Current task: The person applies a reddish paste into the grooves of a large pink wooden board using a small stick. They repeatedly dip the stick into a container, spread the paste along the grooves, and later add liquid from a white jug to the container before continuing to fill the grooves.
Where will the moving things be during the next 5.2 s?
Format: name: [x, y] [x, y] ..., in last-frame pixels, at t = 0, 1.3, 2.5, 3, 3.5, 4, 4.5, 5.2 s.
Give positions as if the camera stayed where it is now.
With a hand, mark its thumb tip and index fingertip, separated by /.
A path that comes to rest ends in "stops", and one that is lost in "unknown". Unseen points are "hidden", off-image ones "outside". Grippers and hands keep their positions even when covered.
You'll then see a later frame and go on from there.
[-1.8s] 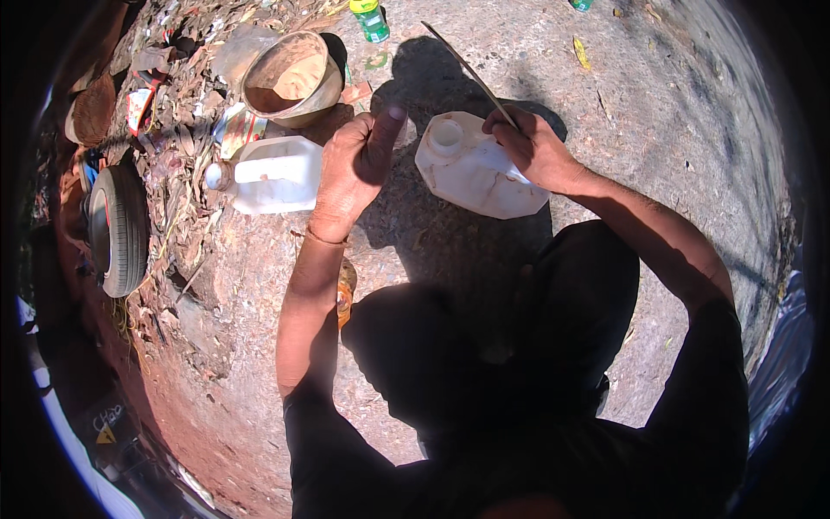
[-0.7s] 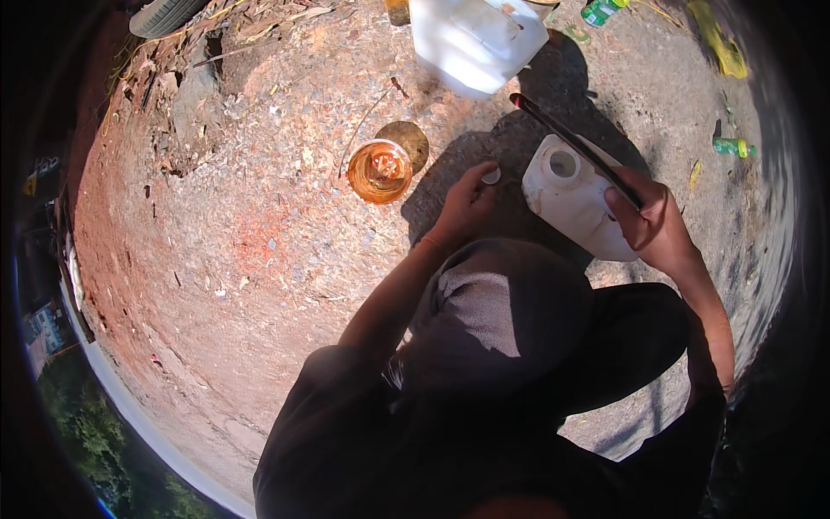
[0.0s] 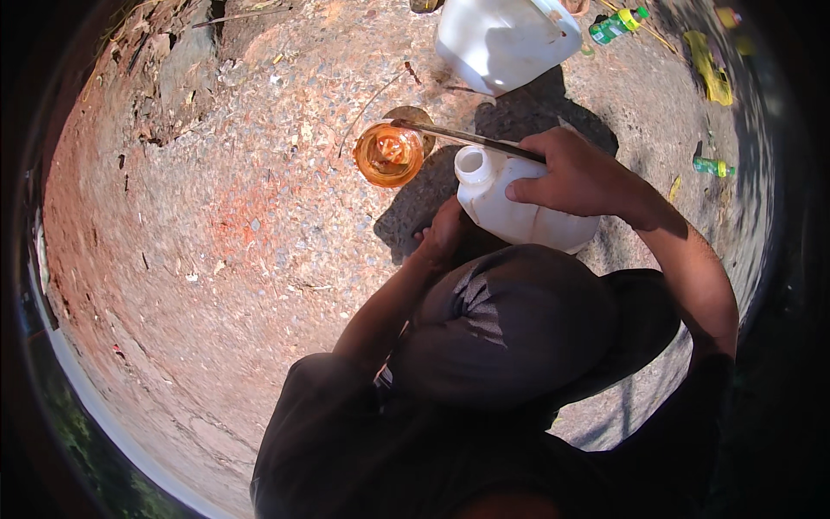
wooden stick with paste-coated tip: [469, 139] [431, 154] [489, 61] [624, 176] [611, 186] [613, 183] [620, 174] [652, 161]
stained white plastic jug: [525, 201] [511, 185] [547, 207] [538, 188] [534, 190] [530, 184] [526, 181] [534, 174]
left hand: [477, 195]/[494, 185] [469, 230]/[459, 188] [504, 173]/[524, 135] [518, 178]/[545, 124] [517, 188]/[527, 128] [507, 178]/[510, 127] [485, 172]/[485, 129] [470, 163]/[470, 131]
right hand: [515, 190]/[519, 172] [474, 175]/[491, 160] [547, 125]/[540, 125] [619, 212]/[608, 218] [600, 227]/[589, 220] [604, 215]/[588, 213] [613, 209]/[595, 211] [651, 201]/[627, 204]

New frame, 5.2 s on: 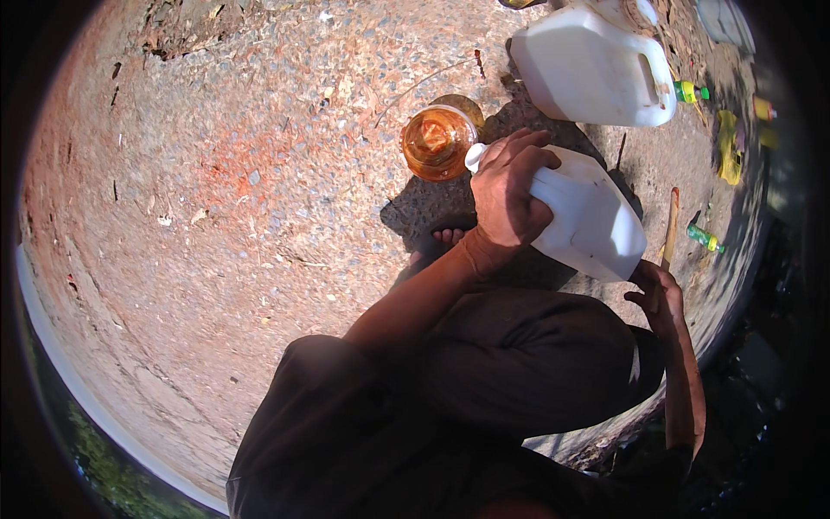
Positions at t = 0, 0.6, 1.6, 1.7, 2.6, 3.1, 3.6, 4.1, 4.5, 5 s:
wooden stick with paste-coated tip: [670, 231] [679, 233] hidden hidden [687, 258] [679, 274] [682, 254] [679, 255] [670, 245] [668, 242]
stained white plastic jug: [573, 211] [574, 213] [575, 202] [584, 202] [601, 243] [607, 293] [613, 258] [604, 256] [618, 264] [619, 266]
small white jug cap: hidden hidden hidden hidden [527, 186] [527, 186] [527, 186] [534, 180] [541, 176] [667, 245]
left hand: [535, 190]/[547, 159] [535, 184]/[535, 161] [587, 207]/[619, 181] [603, 212]/[634, 192] [635, 269]/[647, 254] [667, 290]/[697, 285] [513, 206]/[511, 163] [514, 190]/[516, 171] [555, 163]/[548, 152] [661, 241]/[664, 227]
right hand: [659, 265]/[635, 259] [666, 272]/[642, 264] [604, 237]/[590, 234] [602, 235]/[589, 231] [649, 277]/[640, 272] [648, 291]/[634, 278] [663, 277]/[646, 269] [662, 279]/[647, 271] [658, 277]/[643, 270] [654, 275]/[643, 266]

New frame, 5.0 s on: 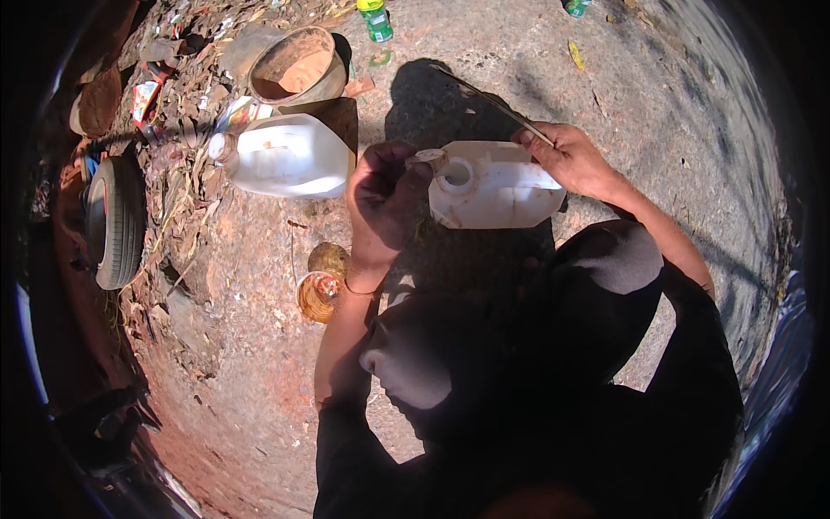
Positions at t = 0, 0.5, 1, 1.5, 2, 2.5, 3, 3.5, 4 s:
wooden stick with paste-coated tip: [494, 103] [497, 103] [509, 92] [515, 85] [524, 83] [527, 81] [523, 82] [536, 72] [324, 191]
stained white plastic jug: [494, 186] [506, 185] [519, 184] [520, 183] [527, 184] [532, 182] [532, 183] [508, 178] [454, 215]
small white jug cap: [429, 158] [463, 173] hidden hidden hidden hidden hidden [446, 180] hidden
left hand: [418, 169]/[411, 154] [461, 193]/[455, 171] [477, 198]/[466, 172] [483, 183]/[469, 146] [485, 180]/[480, 142] [482, 189]/[481, 137] [478, 190]/[474, 138] [414, 231]/[397, 200] [339, 332]/[327, 323]
right hand: [525, 139]/[519, 144] [528, 140]/[523, 147] [538, 128]/[530, 135] [538, 122]/[530, 130] [542, 119]/[534, 124] [541, 120]/[533, 124] [540, 125]/[532, 129] [549, 115]/[539, 117] [386, 228]/[396, 235]

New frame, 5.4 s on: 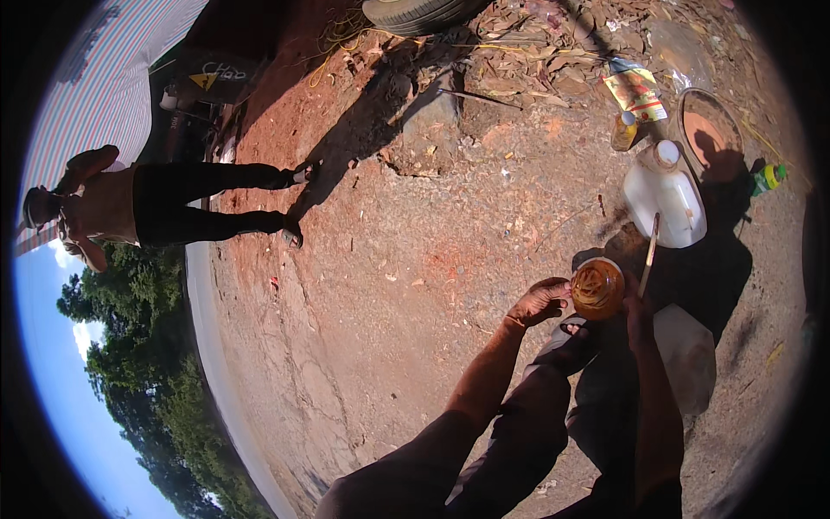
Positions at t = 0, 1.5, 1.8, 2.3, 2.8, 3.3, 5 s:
wooden stick with paste-coated tip: [650, 256] [476, 149] hidden hidden hidden hidden [228, 48]
clear plastic cup of reddish paste: [598, 288] hidden [573, 273] [573, 273] hidden hidden hidden
left hand: [566, 283]/[572, 286] [271, 336]/[298, 346] [254, 231]/[275, 244] [242, 192]/[258, 210] [227, 141]/[239, 142] [213, 146]/[225, 153] [124, 93]/[129, 80]
right hand: [624, 296]/[622, 271] [418, 225]/[420, 222] unknown

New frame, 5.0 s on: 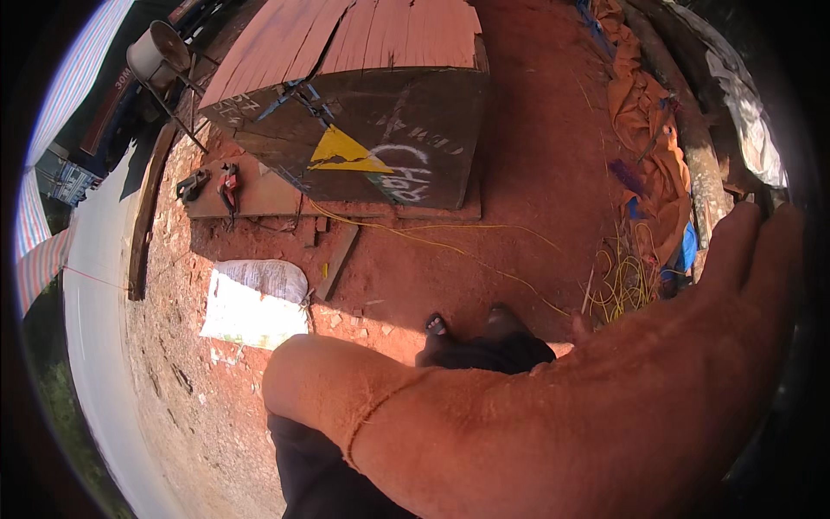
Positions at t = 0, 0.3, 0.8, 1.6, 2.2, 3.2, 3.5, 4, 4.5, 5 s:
wooden stick with paste-coated tip: [587, 291] [587, 344] [595, 195] [563, 84] [564, 36] outside [412, 1] outside [410, 2] [409, 2]
right hand: [569, 313]/[565, 315] [572, 354]/[561, 364] [599, 212]/[593, 213] [574, 99]/[566, 101] [583, 46]/[578, 47] outside outside outside stops

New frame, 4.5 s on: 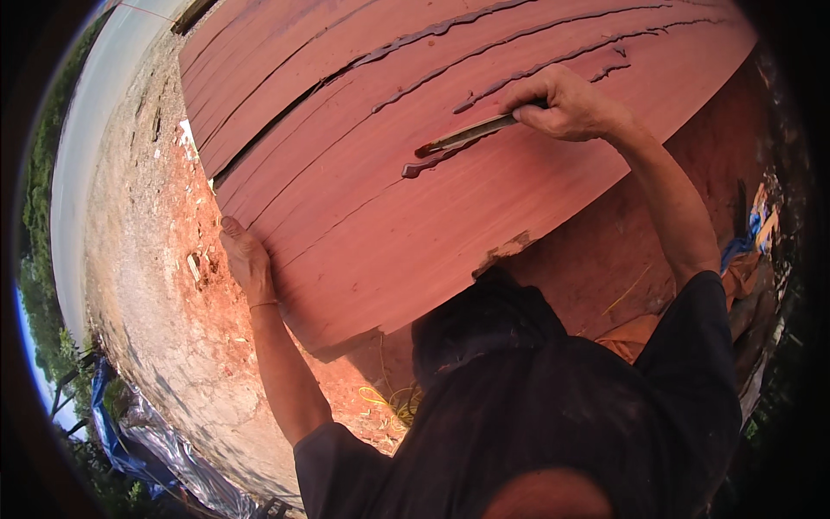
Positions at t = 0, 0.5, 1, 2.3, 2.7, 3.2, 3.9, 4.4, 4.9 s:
wooden stick with paste-coated tip: [469, 134] [454, 141] [443, 158] [452, 191] [455, 188] [467, 183] [531, 111] [553, 112] [634, 74]
left hand: [226, 216]/[230, 224] [226, 213]/[230, 225] [227, 213]/[228, 224] [227, 214]/[234, 221] [229, 213]/[233, 223] [229, 214]/[232, 223] [227, 218]/[230, 224] [221, 229]/[216, 231] [211, 243]/[225, 260]
right hand: [524, 113]/[507, 113] [509, 113]/[490, 114] [508, 138]/[496, 136] [518, 208]/[499, 193] [521, 206]/[503, 190] [537, 201]/[518, 183] [578, 137]/[567, 131] [612, 141]/[594, 133] [675, 102]/[664, 99]

